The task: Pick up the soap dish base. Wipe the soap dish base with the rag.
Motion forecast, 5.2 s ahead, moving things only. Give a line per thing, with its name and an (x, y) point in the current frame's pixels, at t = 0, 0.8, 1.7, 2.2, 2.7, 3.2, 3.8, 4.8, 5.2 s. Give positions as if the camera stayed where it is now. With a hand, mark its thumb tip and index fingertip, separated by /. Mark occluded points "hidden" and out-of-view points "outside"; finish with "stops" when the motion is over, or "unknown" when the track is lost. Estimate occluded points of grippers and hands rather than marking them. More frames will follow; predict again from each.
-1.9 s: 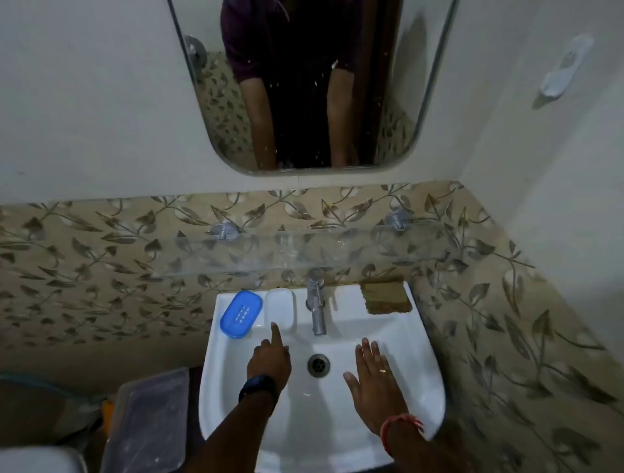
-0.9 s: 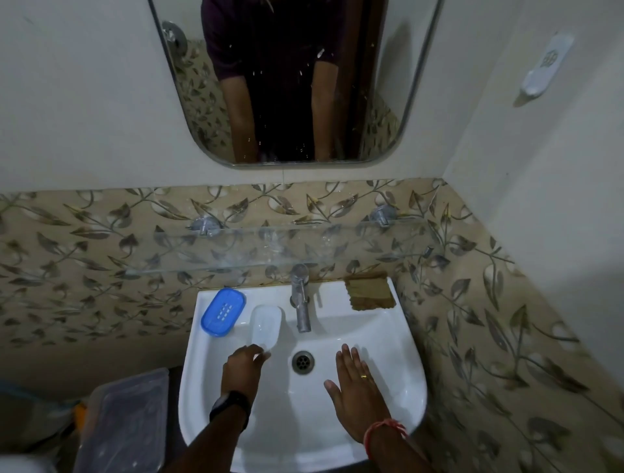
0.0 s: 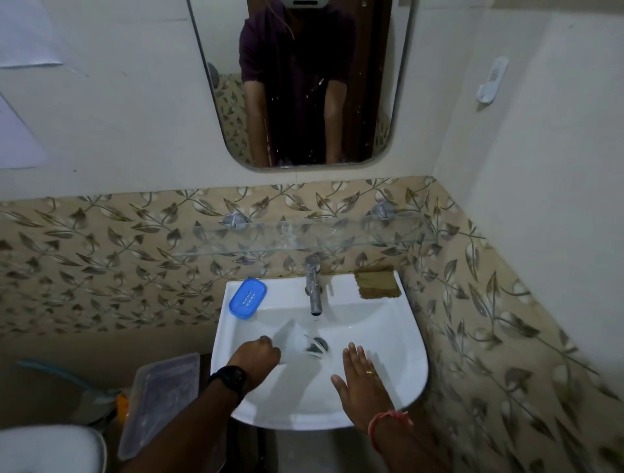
white soap dish base: (284, 341) (281, 322) (280, 337) (286, 342) (294, 350) (303, 325) (286, 301) (290, 301) (292, 307)
olive-brown rag: (377, 284) (377, 284) (377, 284) (375, 287) (354, 338) (313, 308) (293, 304) (299, 307) (301, 303)
left hand: (264, 353)/(267, 352) (275, 342)/(274, 330) (289, 349)/(274, 339) (294, 356)/(283, 337) (301, 355)/(287, 331) (294, 297)/(299, 289) (272, 274)/(301, 286) (279, 270)/(300, 284) (285, 280)/(305, 291)
right hand: (339, 374)/(347, 346) (339, 376)/(344, 344) (371, 294)/(375, 274) (372, 296)/(370, 295) (373, 323)/(354, 322) (301, 310)/(294, 302) (304, 317)/(290, 326) (304, 315)/(296, 319) (308, 314)/(298, 317)

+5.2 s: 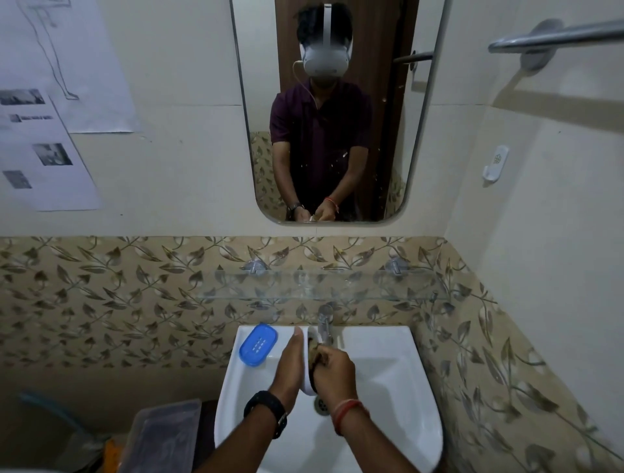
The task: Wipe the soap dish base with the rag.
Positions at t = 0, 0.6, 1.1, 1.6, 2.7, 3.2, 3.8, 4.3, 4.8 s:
white soap dish base: (307, 359) (304, 355) (306, 369) (306, 376) (303, 392) (303, 340) (301, 329) (301, 328) (311, 333)
olive-brown rag: (315, 355) (322, 377) (308, 341) (302, 342) (301, 356) (330, 357) (331, 350) (331, 350) (336, 353)
left hand: (301, 331)/(320, 343) (291, 320)/(311, 339) (301, 326)/(307, 334) (299, 340)/(314, 346) (291, 346)/(304, 352) (285, 332)/(297, 331) (293, 329)/(296, 321) (291, 327)/(293, 320) (294, 326)/(308, 323)
right hand: (321, 367)/(312, 370) (337, 373)/(325, 387) (312, 352)/(302, 324) (317, 351)/(299, 325) (307, 363)/(297, 341) (329, 357)/(324, 330) (327, 350)/(322, 326) (330, 349)/(329, 323) (337, 344)/(328, 334)

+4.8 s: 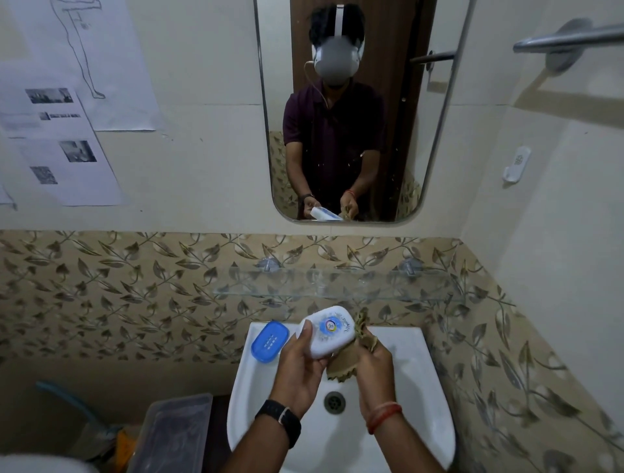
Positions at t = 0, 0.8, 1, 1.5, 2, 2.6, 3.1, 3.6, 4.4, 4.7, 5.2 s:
white soap dish base: (327, 331) (334, 321) (337, 322) (340, 329) (342, 333) (338, 345) (338, 343) (333, 347) (342, 328) (342, 336) (341, 339)
olive-brown rag: (351, 351) (363, 349) (357, 357) (350, 375) (361, 310) (332, 338) (329, 344) (332, 337) (364, 363) (371, 321) (363, 336)
left hand: (310, 323)/(323, 320) (325, 324)/(332, 316) (331, 324)/(336, 316) (340, 334)/(341, 324) (344, 340)/(339, 328) (343, 354)/(342, 332) (343, 355)/(341, 331) (342, 350)/(340, 329) (340, 337)/(335, 320) (342, 339)/(336, 326) (338, 337)/(338, 335)
right hand: (352, 342)/(343, 332) (366, 338)/(357, 325) (358, 348)/(347, 333) (351, 361)/(338, 345) (366, 314)/(353, 302) (355, 358)/(321, 334) (354, 360)/(317, 339) (360, 352)/(327, 331) (371, 351)/(358, 345) (375, 325)/(361, 303) (358, 323)/(348, 321)

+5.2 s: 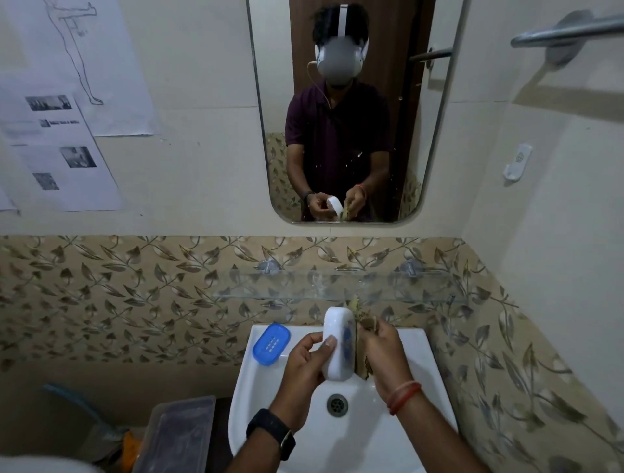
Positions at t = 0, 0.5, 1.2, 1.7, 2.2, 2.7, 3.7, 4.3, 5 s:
white soap dish base: (339, 342) (336, 339) (323, 333) (332, 335) (315, 320) (315, 323) (325, 336) stops
olive-brown rag: (362, 338) (367, 349) (353, 349) (358, 335) (333, 382) (342, 379) (342, 329) (330, 342) (337, 337)
left hand: (336, 340)/(337, 338) (320, 332)/(332, 332) (311, 331)/(319, 326) (316, 328)/(325, 329) (316, 328)/(320, 323) (317, 334)/(315, 316) (323, 343)/(331, 331) (323, 352)/(327, 330) (323, 344)/(332, 332)
right hand: (357, 326)/(346, 323) (358, 330)/(350, 331) (351, 338)/(338, 340) (352, 323)/(345, 329) (327, 366)/(319, 358) (340, 362)/(332, 351) (348, 347)/(339, 316) (335, 368)/(314, 326) (350, 360)/(335, 316)

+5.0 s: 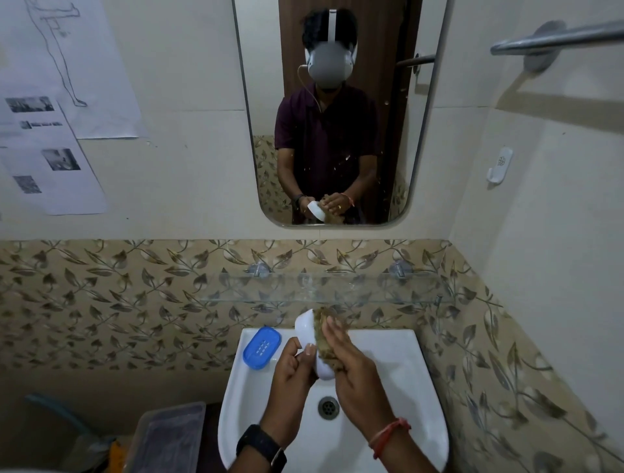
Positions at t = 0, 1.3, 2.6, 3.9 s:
white soap dish base: (311, 340) (314, 335) (323, 374) (321, 355)
olive-brown rag: (326, 339) (340, 348) (332, 343) (360, 359)
left hand: (312, 347)/(321, 334) (291, 332)/(302, 325) (319, 351)/(328, 343) (330, 389)/(301, 347)
right hand: (339, 363)/(324, 319) (335, 341)/(332, 316) (347, 362)/(316, 327) (346, 342)/(345, 334)

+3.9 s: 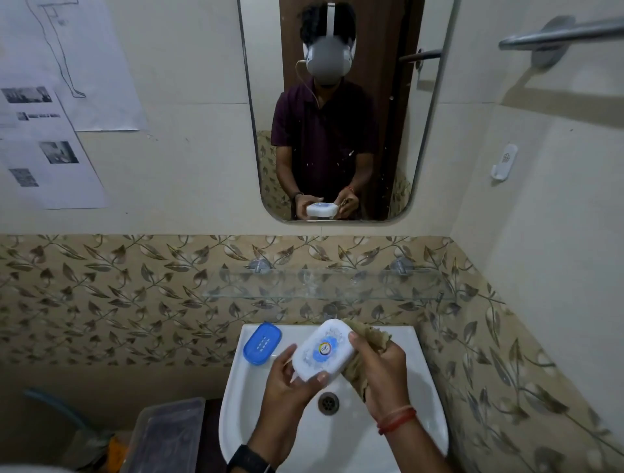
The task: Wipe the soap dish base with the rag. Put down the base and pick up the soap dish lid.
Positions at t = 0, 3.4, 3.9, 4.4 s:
white soap dish base: (324, 351) (301, 340) stops
blue slotted soap dish lid: (261, 343) (261, 343) (258, 348) (255, 355)
olive-brown rag: (364, 355) hidden hidden (323, 391)

